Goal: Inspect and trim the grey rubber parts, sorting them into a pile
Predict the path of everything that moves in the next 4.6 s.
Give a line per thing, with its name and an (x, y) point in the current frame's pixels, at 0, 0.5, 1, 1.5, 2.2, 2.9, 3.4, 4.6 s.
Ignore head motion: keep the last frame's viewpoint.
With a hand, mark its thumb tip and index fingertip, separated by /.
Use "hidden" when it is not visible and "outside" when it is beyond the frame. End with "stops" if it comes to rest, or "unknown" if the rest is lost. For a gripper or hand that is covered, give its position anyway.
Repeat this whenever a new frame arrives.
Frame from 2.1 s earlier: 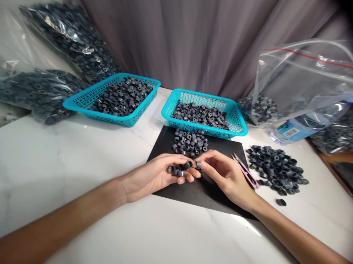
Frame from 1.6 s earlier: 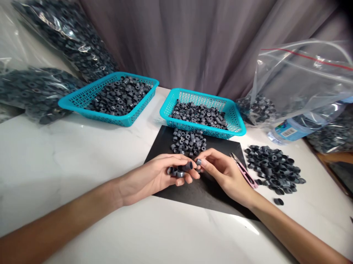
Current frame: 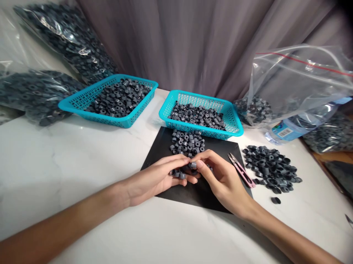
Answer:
pink thread snips: (242, 171) (242, 171) (242, 171) (242, 171) (242, 171) (241, 169) (243, 163) (218, 193)
handful of grey rubber parts: (179, 174) (180, 174) (180, 174) (180, 173) (178, 162) (175, 176) (179, 174) (185, 183)
grey rubber ring: hidden hidden hidden hidden hidden (197, 176) (197, 176) (199, 187)
left hand: (192, 159)/(197, 166) (191, 161)/(199, 168) (193, 162)/(201, 170) (192, 160)/(195, 168) (199, 167)/(192, 167) (198, 184)/(203, 175) (201, 182)/(196, 175) (203, 190)/(197, 185)
right hand: (197, 164)/(192, 165) (198, 163)/(192, 168) (200, 161)/(197, 166) (207, 160)/(203, 164) (201, 169)/(196, 172) (229, 168)/(230, 158) (245, 166)/(242, 167) (221, 199)/(216, 180)

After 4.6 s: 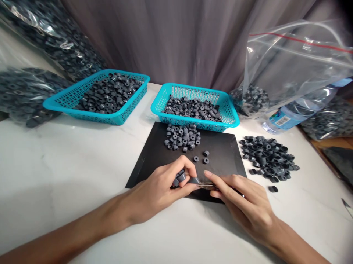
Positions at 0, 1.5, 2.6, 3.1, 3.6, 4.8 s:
pink thread snips: (212, 186) (208, 185) (209, 185) (207, 185) (207, 185) (224, 156)
right hand: (217, 192)/(209, 173) (216, 191)/(207, 175) (216, 190)/(207, 173) (215, 191)/(206, 174) (215, 191)/(205, 175) (227, 163)/(224, 149)

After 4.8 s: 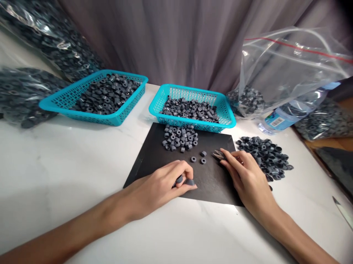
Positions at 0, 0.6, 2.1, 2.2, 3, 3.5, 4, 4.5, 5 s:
pink thread snips: (221, 156) (232, 165) stops
handful of grey rubber parts: (179, 180) (182, 184) (177, 179) (177, 179) (175, 172) (181, 181) stops
grey rubber ring: (203, 161) (203, 161) (203, 161) (203, 161) (202, 160) (201, 173) (200, 175) (200, 173) hidden
grey rubber ring: (190, 183) (193, 185) (200, 180) (200, 179) (185, 161) hidden hidden hidden hidden
left hand: (194, 187)/(188, 182) (192, 188)/(192, 187) (199, 182)/(198, 182) (201, 182)/(200, 183) (184, 161)/(190, 165) (191, 163)/(196, 176) (194, 169)/(200, 183) (198, 167)/(204, 181) (193, 164)/(199, 179)
right hand: (224, 164)/(221, 150) (202, 197)/(201, 189) (206, 188)/(206, 182) (205, 190)/(206, 183) (209, 175)/(196, 163) (205, 176)/(203, 174) (204, 179)/(199, 174) (208, 174)/(198, 167) (204, 176)/(191, 165)

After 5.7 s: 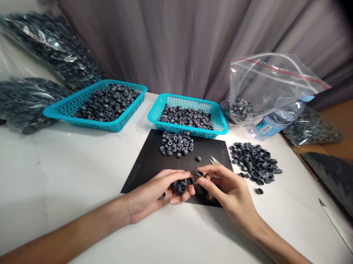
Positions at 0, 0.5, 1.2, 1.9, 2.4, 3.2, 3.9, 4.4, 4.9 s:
handful of grey rubber parts: (181, 186) (181, 188) (182, 188) (182, 186) (182, 186) (187, 190) (185, 188) (230, 57) hidden
grey rubber ring: (198, 158) (198, 158) (200, 161) (202, 164) (202, 175) (201, 184) hidden hidden hidden
left hand: (194, 172)/(197, 183) (196, 172)/(204, 185) (193, 172)/(199, 186) (193, 171)/(198, 185) (193, 171)/(198, 185) (199, 176)/(203, 192) (198, 179)/(204, 188) (251, 46)/(235, 77) (268, 82)/(264, 81)
right hand: (202, 180)/(199, 172) (198, 184)/(195, 178) (206, 169)/(197, 160) (206, 168)/(204, 163) (204, 172)/(202, 173) (198, 175)/(198, 181) (209, 168)/(203, 174) (213, 165)/(206, 170) (206, 169)/(200, 171)

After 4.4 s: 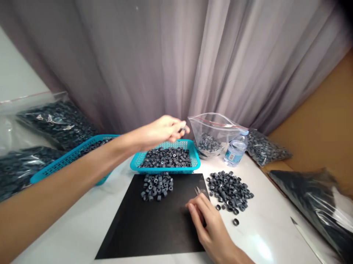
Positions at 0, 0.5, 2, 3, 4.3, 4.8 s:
left hand: (190, 126)/(189, 139) (220, 130)/(219, 128) (152, 191)/(146, 181) (163, 198)/(166, 186) (165, 200)/(169, 189) (168, 202)/(171, 191)
right hand: (192, 207)/(187, 214) (187, 213)/(182, 216) (180, 215)/(175, 200) (168, 192)/(162, 192) (171, 193)/(172, 191) (171, 196)/(171, 195)

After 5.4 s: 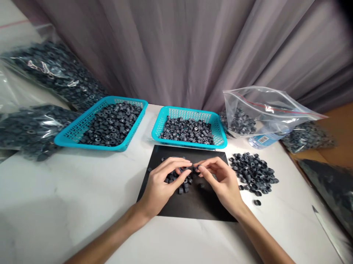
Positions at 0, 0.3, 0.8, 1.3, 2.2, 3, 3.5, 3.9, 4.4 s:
grey rubber ring: hidden (187, 169) (190, 165) (190, 167) (192, 170) (191, 171) (192, 172) (193, 173) (196, 173)
right hand: (202, 169)/(202, 167) (200, 172)/(199, 165) (197, 176)/(195, 166) (199, 174)/(199, 165) (200, 178)/(197, 167) (200, 178)/(196, 166) (197, 181)/(192, 167) (203, 174)/(197, 161) (214, 170)/(214, 166)

